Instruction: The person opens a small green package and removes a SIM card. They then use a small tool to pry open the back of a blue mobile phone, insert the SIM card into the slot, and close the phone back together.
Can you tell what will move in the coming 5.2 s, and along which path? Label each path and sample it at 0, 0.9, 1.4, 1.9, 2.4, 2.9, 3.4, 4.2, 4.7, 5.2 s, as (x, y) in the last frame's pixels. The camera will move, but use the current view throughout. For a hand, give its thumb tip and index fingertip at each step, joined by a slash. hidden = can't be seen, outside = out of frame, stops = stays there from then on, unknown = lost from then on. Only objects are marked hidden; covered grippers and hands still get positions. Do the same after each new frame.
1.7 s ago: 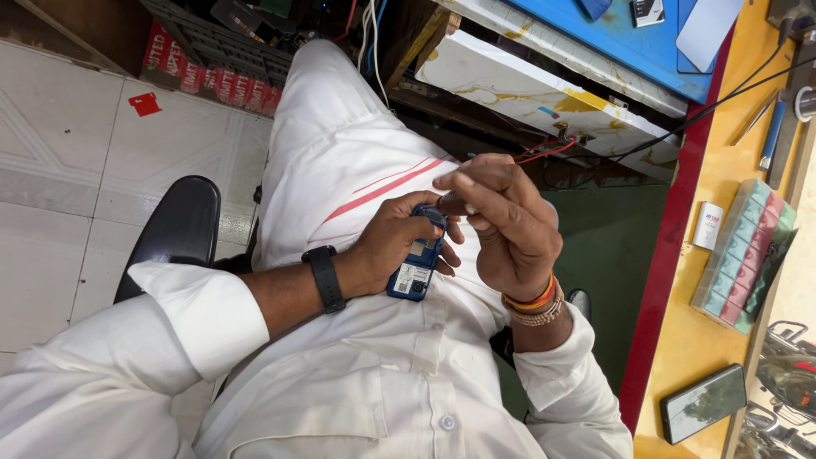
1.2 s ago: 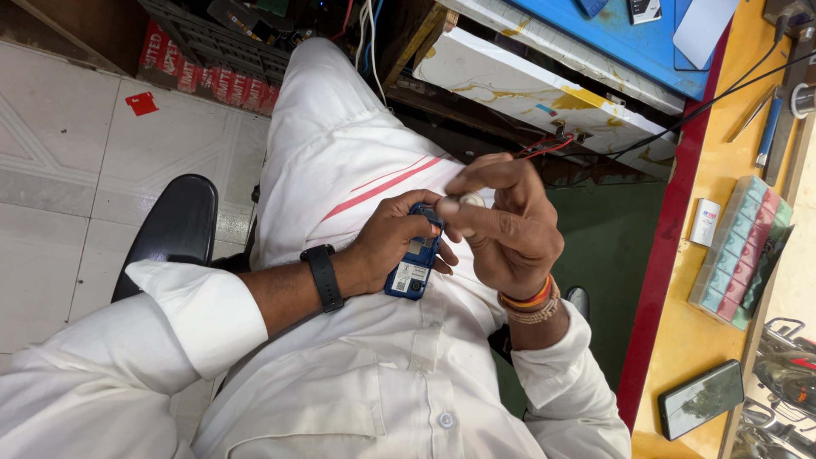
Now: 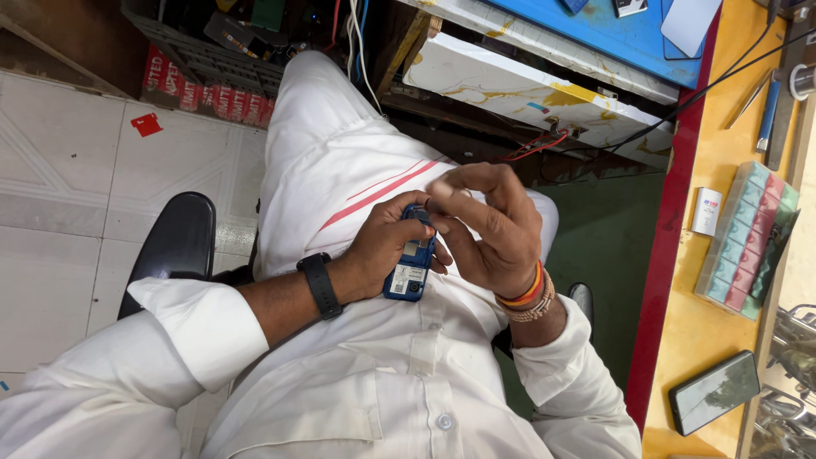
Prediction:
blue keypad mobile phone: (411, 254) (411, 249) (413, 247) (413, 250) (415, 254) (415, 246) (398, 221) (404, 223) (393, 214) (386, 232)
red-handled screwdriver: (453, 204) (446, 197) (518, 188) (468, 228) (466, 233) (523, 148) outside (447, 188) (510, 91) outside
left hand: (428, 229)/(446, 206) (402, 195)/(434, 195) (406, 192)/(447, 204) (410, 198)/(456, 204) (414, 204)/(457, 214) (414, 188)/(460, 199) (395, 160)/(441, 163) (402, 172)/(441, 163) (383, 162)/(429, 151) (381, 172)/(428, 171)
right hand: (430, 227)/(444, 179) (428, 208)/(459, 163) (492, 197)/(518, 151) (444, 218)/(449, 209) (452, 229)/(459, 220) (515, 133)/(524, 124) outside (419, 183)/(421, 171) (490, 89)/(500, 80) outside

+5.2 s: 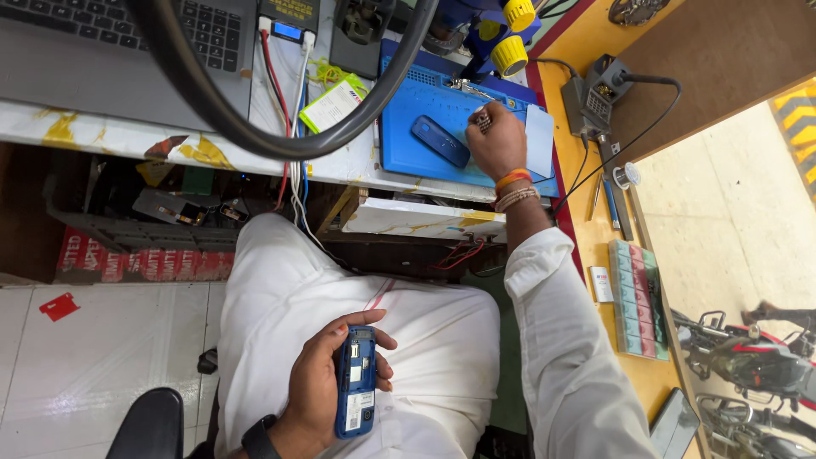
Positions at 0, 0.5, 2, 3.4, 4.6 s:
blue keypad mobile phone: (356, 381) (321, 283) (373, 318) (358, 325) (369, 324)
red-handled screwdriver: (483, 120) (459, 112) hidden hidden hidden
left hand: (340, 327)/(381, 314) (291, 254)/(304, 230) (371, 331)/(358, 263) (363, 317)/(343, 284) (374, 362)/(350, 266)
right hand: (465, 117)/(469, 108) (445, 120)/(456, 95) (391, 355)/(399, 328) (387, 365)/(378, 335) (391, 368)/(381, 333)

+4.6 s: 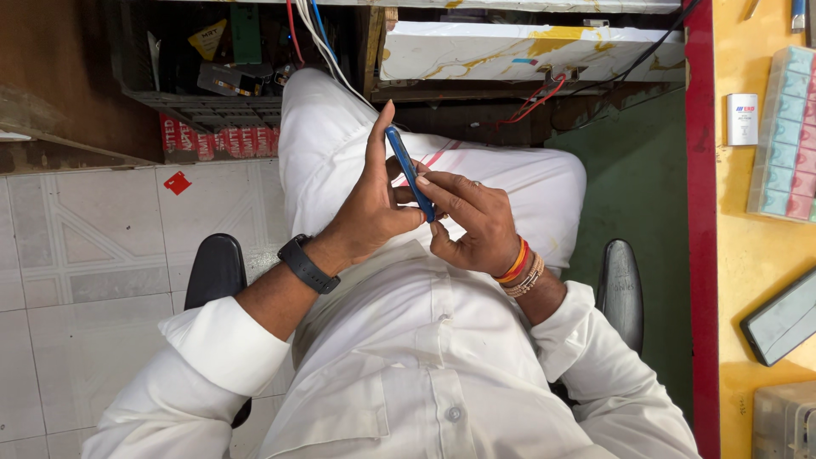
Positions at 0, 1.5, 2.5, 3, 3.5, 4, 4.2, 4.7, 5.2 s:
blue keypad mobile phone: (411, 173) (412, 175) (412, 180) (406, 182) (411, 176) (426, 181) (428, 194) (436, 197) (431, 220)
left hand: (419, 215)/(387, 106) (416, 212)/(394, 121) (412, 191)/(408, 128) (399, 173)/(407, 128) (394, 160)/(405, 119) (404, 177)/(425, 148) (411, 185)/(421, 134) (416, 193)/(433, 173) (407, 231)/(430, 177)
right hand: (439, 221)/(420, 180) (439, 222)/(419, 181) (437, 230)/(412, 177) (432, 230)/(409, 181) (408, 220)/(425, 152) (418, 215)/(436, 149) (427, 213)/(433, 156) (450, 196)/(440, 156) (451, 216)/(430, 198)

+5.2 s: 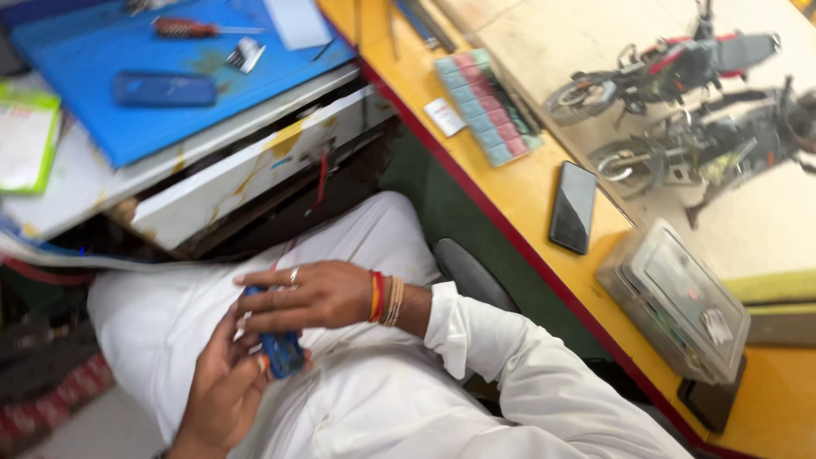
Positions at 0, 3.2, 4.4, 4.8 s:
blue keypad mobile phone: (273, 334) hidden hidden (295, 272)

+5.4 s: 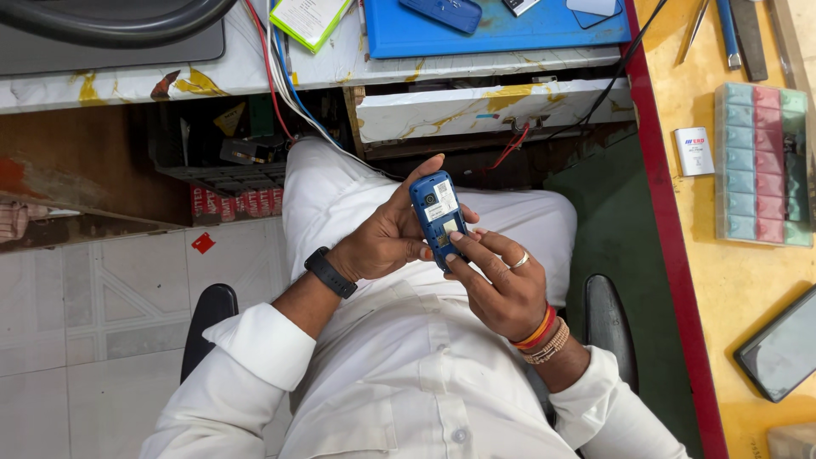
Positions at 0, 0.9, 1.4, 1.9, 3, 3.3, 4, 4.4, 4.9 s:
blue keypad mobile phone: (441, 221) (447, 217) (446, 209) (446, 207) (441, 202) (441, 205) (444, 205) (441, 210) (462, 203)
left hand: (435, 254)/(439, 157) (442, 247)/(441, 154) (448, 229)/(432, 162) (443, 218)/(431, 157) (409, 197)/(417, 149) (403, 192)/(419, 151) (400, 193)/(420, 153) (399, 190)/(423, 158) (393, 181)/(403, 142)
right hand: (448, 267)/(450, 254) (456, 257)/(465, 242) (469, 239)/(466, 221) (478, 234)/(469, 207) (478, 231)/(464, 200) (477, 231)/(463, 204) (483, 233)/(469, 204) (483, 235)/(469, 206) (498, 237)/(494, 208)

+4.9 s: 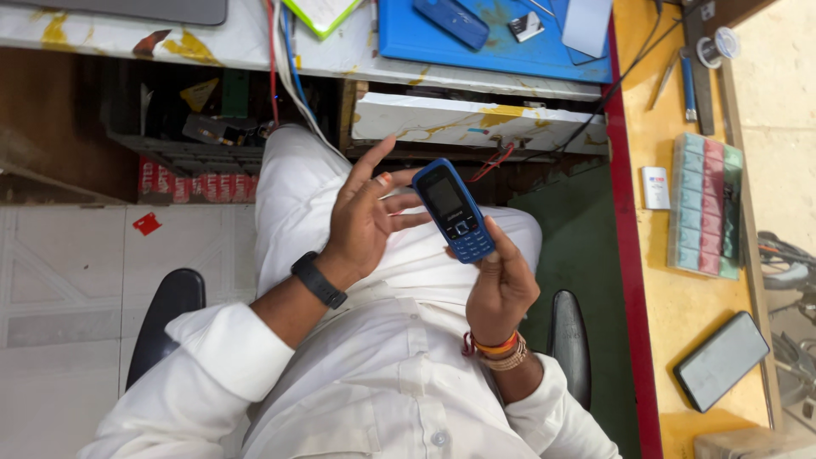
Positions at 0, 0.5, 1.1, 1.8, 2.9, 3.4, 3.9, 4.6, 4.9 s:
blue keypad mobile phone: (454, 210) (425, 221) (426, 223) (419, 237) (424, 262) (410, 235) (426, 216) (413, 223) (412, 224)
left hand: (390, 181)/(401, 144) (420, 219)/(416, 159) (420, 228)/(421, 159) (391, 199)/(445, 193) (412, 222)/(455, 237) (388, 198)/(412, 198) (430, 233)/(412, 161) (416, 241)/(402, 176) (411, 240)/(401, 176)
right hand: (485, 247)/(485, 218) (460, 253)/(451, 231) (454, 253)/(452, 234) (404, 288)/(409, 270) (438, 255)/(444, 247) (412, 270)/(423, 255) (433, 259)/(445, 226) (433, 264)/(435, 232) (434, 265)/(438, 228)

